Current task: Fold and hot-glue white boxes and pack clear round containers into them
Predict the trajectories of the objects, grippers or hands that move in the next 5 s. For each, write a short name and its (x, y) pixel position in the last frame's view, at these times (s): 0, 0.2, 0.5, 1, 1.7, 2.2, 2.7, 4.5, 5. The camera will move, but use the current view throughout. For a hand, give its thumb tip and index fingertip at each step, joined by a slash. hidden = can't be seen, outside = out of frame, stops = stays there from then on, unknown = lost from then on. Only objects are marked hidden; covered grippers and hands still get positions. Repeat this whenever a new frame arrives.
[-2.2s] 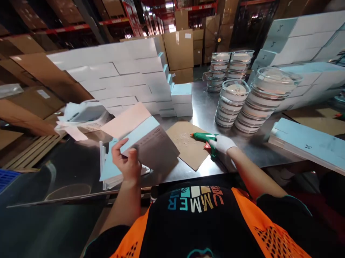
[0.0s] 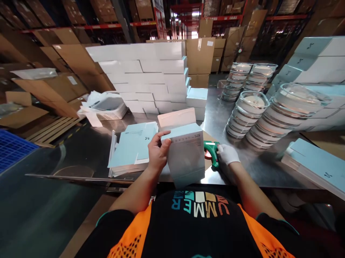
green hot glue gun: (211, 150) (217, 150) (217, 150) (217, 150) (217, 150) (217, 150) (217, 150) (193, 147) (216, 139)
white cardboard box: (185, 153) (192, 152) (192, 155) (190, 150) (177, 123) (194, 149) (180, 157) (187, 150) (184, 151)
clear round container: (252, 104) (252, 104) (252, 104) (252, 104) (258, 85) (202, 134) hidden hidden hidden
left hand: (169, 138)/(169, 132) (178, 142)/(177, 135) (182, 146)/(176, 135) (186, 152)/(186, 142) (167, 142)/(154, 127) (184, 167)/(175, 152) (174, 161)/(170, 156) (186, 152)/(179, 144) (178, 148)/(173, 142)
right hand: (212, 137)/(216, 145) (211, 132)/(207, 129) (200, 150)/(200, 131) (196, 152)/(190, 139) (256, 90)/(253, 94) (207, 120)/(204, 123) (194, 154)/(190, 140) (194, 156)/(198, 159) (215, 139)/(212, 145)

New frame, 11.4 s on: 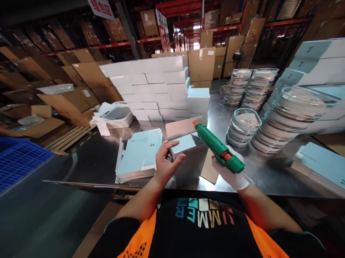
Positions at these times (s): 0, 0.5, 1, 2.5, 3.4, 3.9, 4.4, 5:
green hot glue gun: hidden (215, 152) (220, 168) (220, 168) (220, 168) (216, 147) (208, 151) (223, 142)
white cardboard box: (187, 149) (187, 160) (194, 161) (188, 151) (186, 158) (187, 154) (190, 158) (191, 155)
clear round container: (247, 120) (247, 120) (247, 120) (222, 142) hidden hidden hidden hidden
left hand: (184, 153)/(178, 144) (168, 143)/(169, 138) (183, 152)/(178, 143) (187, 163)/(178, 149) (179, 164)/(175, 151) (180, 157)/(177, 149) (187, 154)/(183, 147) (187, 155)/(181, 148)

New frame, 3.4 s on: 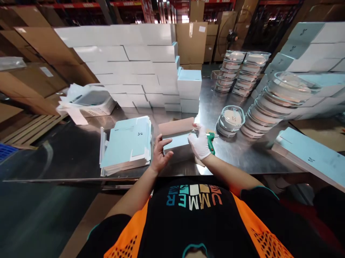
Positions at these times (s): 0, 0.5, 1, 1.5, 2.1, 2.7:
green hot glue gun: (210, 141) (208, 133) (201, 137) (216, 128) (215, 139) (215, 139)
left hand: (171, 151)/(166, 139) (172, 145)/(168, 136) (180, 141)/(175, 134) (179, 142)/(173, 135) (175, 144)/(173, 138) (177, 151)/(178, 147)
right hand: (188, 132)/(190, 123) (208, 145)/(208, 140) (197, 148)/(201, 149) (208, 135)/(208, 138) (192, 131)/(190, 126) (192, 148)/(188, 145)

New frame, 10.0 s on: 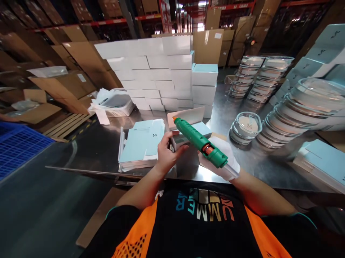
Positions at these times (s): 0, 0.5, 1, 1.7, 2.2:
green hot glue gun: (199, 141) (224, 132) (225, 145) stops
white cardboard box: (189, 150) (188, 147) (195, 151) (193, 151) (193, 117)
left hand: (187, 145)/(177, 134) (178, 140)/(172, 131) (183, 142)/(181, 135) (190, 158)/(194, 142) (187, 139)/(183, 130)
right hand: (197, 153)/(202, 153) (218, 136)/(216, 141) (211, 129)/(206, 123) (195, 157)/(189, 134) (253, 129)/(250, 129)

